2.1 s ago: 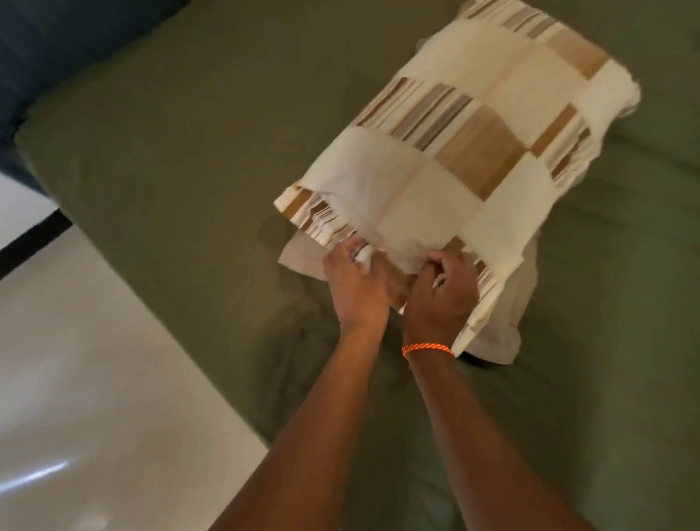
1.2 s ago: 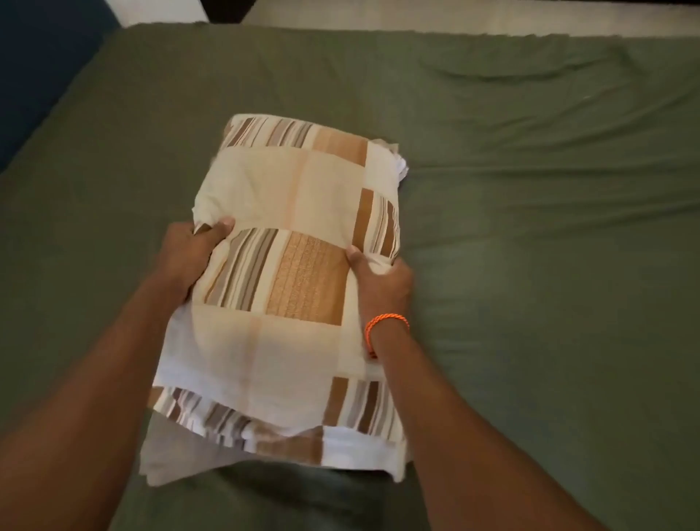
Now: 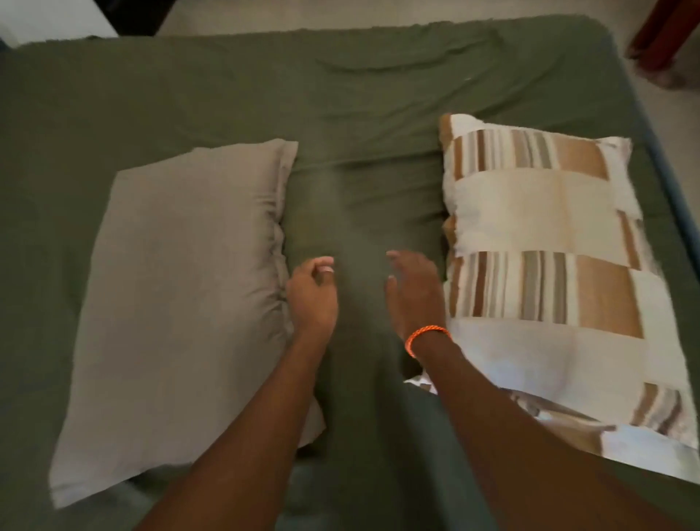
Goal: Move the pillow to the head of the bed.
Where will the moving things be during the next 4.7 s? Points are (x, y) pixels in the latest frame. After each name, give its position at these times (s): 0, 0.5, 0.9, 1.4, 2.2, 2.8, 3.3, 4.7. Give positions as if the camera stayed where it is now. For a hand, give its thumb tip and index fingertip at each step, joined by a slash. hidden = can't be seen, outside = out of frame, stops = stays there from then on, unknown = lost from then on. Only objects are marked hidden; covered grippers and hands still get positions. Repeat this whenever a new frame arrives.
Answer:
plain taupe pillow: (180, 307) (190, 307) (188, 302) (365, 265) (541, 301) (541, 301) (541, 301) hidden
olive green bedsheet: (328, 219) (328, 219) (328, 219) (328, 219) (328, 219) (328, 219) (328, 219) (54, 306)
left hand: (325, 271)/(335, 263) (144, 317)/(98, 319) (124, 288)/(120, 305) (292, 234)/(283, 253) (367, 417)/(354, 389) outside outside outside
right hand: (392, 281)/(388, 260) (203, 306)/(260, 274) (233, 287)/(258, 268) (437, 238)/(472, 192) (408, 445)/(395, 417) outside outside outside

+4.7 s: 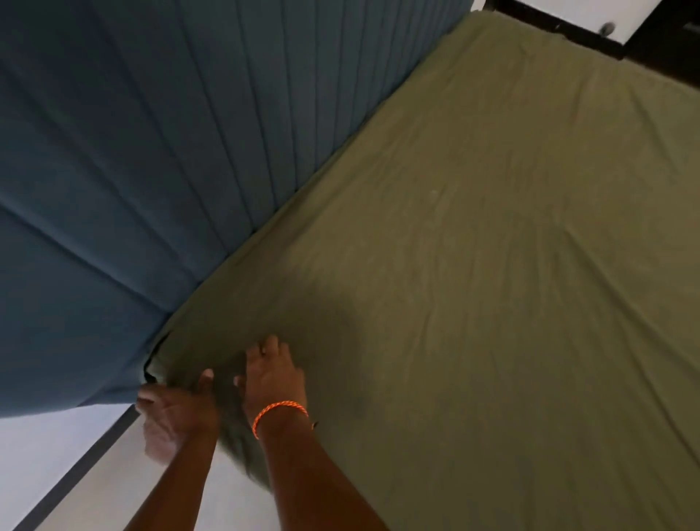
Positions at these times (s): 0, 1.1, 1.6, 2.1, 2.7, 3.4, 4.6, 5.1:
olive green bedsheet: (514, 285) (403, 277) (418, 263) (410, 262) (445, 229) (499, 177) (530, 262) (644, 385)
left hand: (209, 374)/(156, 396) (163, 344)/(157, 351) unknown
right hand: (240, 376)/(252, 347) (197, 337)/(202, 325) (171, 350)/(163, 331) (140, 346)/(153, 345) (254, 274)/(264, 257) (312, 199)/(323, 180) (424, 262)/(437, 241) (613, 474)/(627, 444)

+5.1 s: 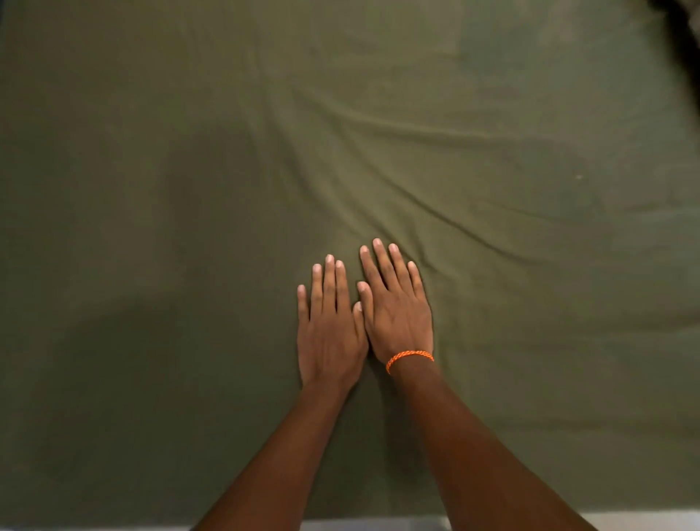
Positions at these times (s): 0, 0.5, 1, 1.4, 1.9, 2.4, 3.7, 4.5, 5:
olive green bedsheet: (350, 186) (511, 212) (522, 181) (625, 227) outside outside (608, 207) outside outside
left hand: (353, 302)/(333, 266) outside (633, 358)/(615, 314) outside outside outside outside outside outside
right hand: (368, 284)/(372, 248) outside (646, 333)/(629, 300) outside outside outside outside outside outside

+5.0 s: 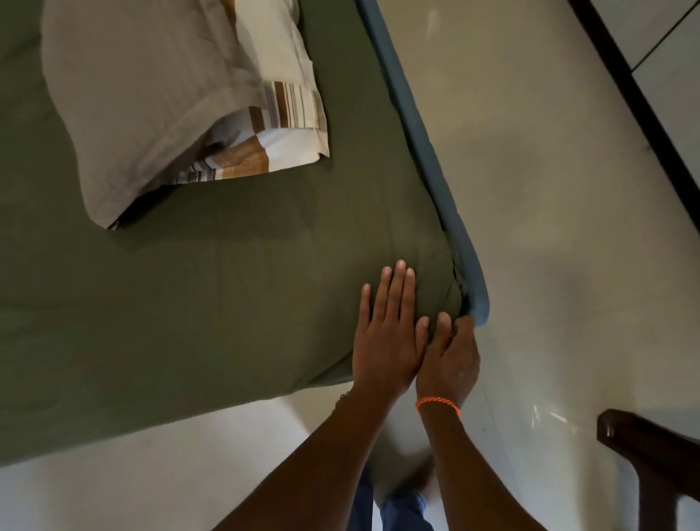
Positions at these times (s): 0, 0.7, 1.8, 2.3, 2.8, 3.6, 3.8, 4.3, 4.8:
olive green bedsheet: (197, 285) (209, 281) (223, 269) (216, 275) (208, 287) (36, 174) stops
left hand: (421, 314)/(402, 273) (427, 357)/(453, 313) (456, 349)/(449, 293) (454, 348)/(454, 294) (432, 338)/(449, 287) (150, 211)/(152, 177) (104, 140)/(97, 105) outside outside
right hand: (452, 316)/(445, 329) (462, 318)/(460, 322) (452, 312)/(448, 319) (457, 311)/(434, 315) (456, 309)/(448, 319) (200, 138)/(171, 142) (170, 48)/(141, 51) outside outside

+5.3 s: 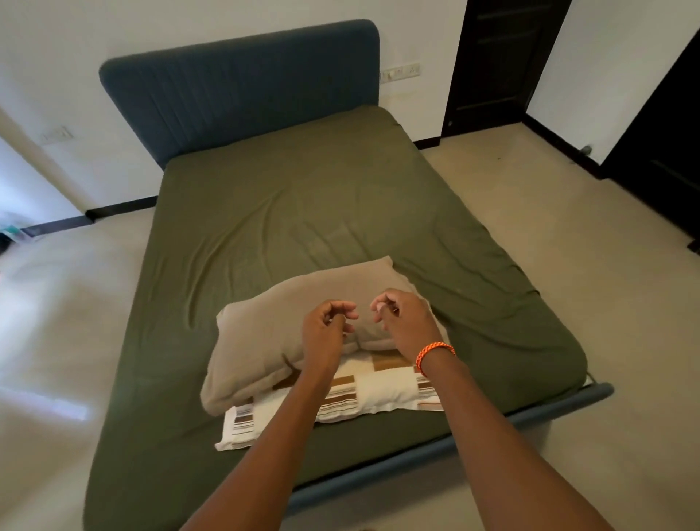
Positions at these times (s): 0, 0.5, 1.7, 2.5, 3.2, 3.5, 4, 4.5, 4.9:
left hand: (336, 317)/(353, 309) (484, 291)/(497, 284) (578, 202)/(583, 193) (487, 184)/(492, 187) (404, 244)/(393, 242) (401, 253)/(399, 254) (429, 256)/(423, 250) (433, 250)/(423, 248) (456, 250)/(453, 257)
right hand: (382, 306)/(373, 313) (522, 265)/(518, 273) (584, 184)/(587, 189) (501, 178)/(506, 179) (405, 238)/(395, 238) (401, 245)/(401, 243) (418, 245)/(417, 244) (426, 242)/(414, 243) (460, 248)/(454, 247)

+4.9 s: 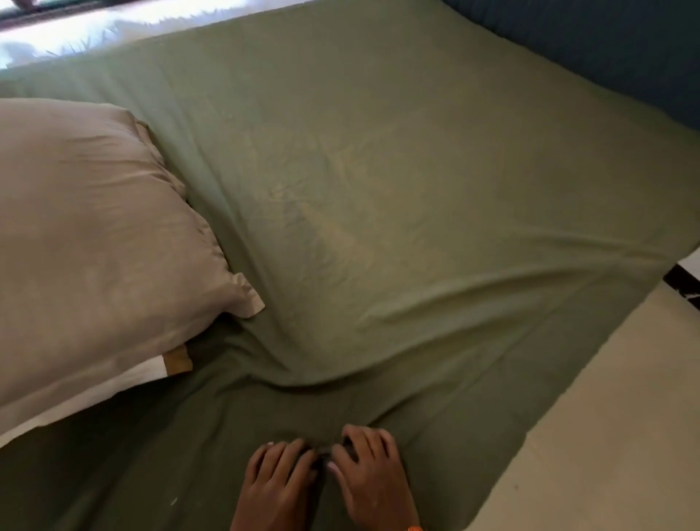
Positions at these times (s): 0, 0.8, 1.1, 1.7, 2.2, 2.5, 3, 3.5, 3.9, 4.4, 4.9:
olive green bedsheet: (361, 192) (349, 230) (345, 252) (348, 264) (319, 292) (313, 292) (294, 311) (277, 358) (257, 369) (258, 374) (292, 371)
left hand: (312, 465)/(310, 456) outside/(289, 528) outside outside outside outside outside outside outside outside outside
right hand: (330, 474)/(332, 456) outside/(308, 528) outside outside outside outside outside outside outside outside outside

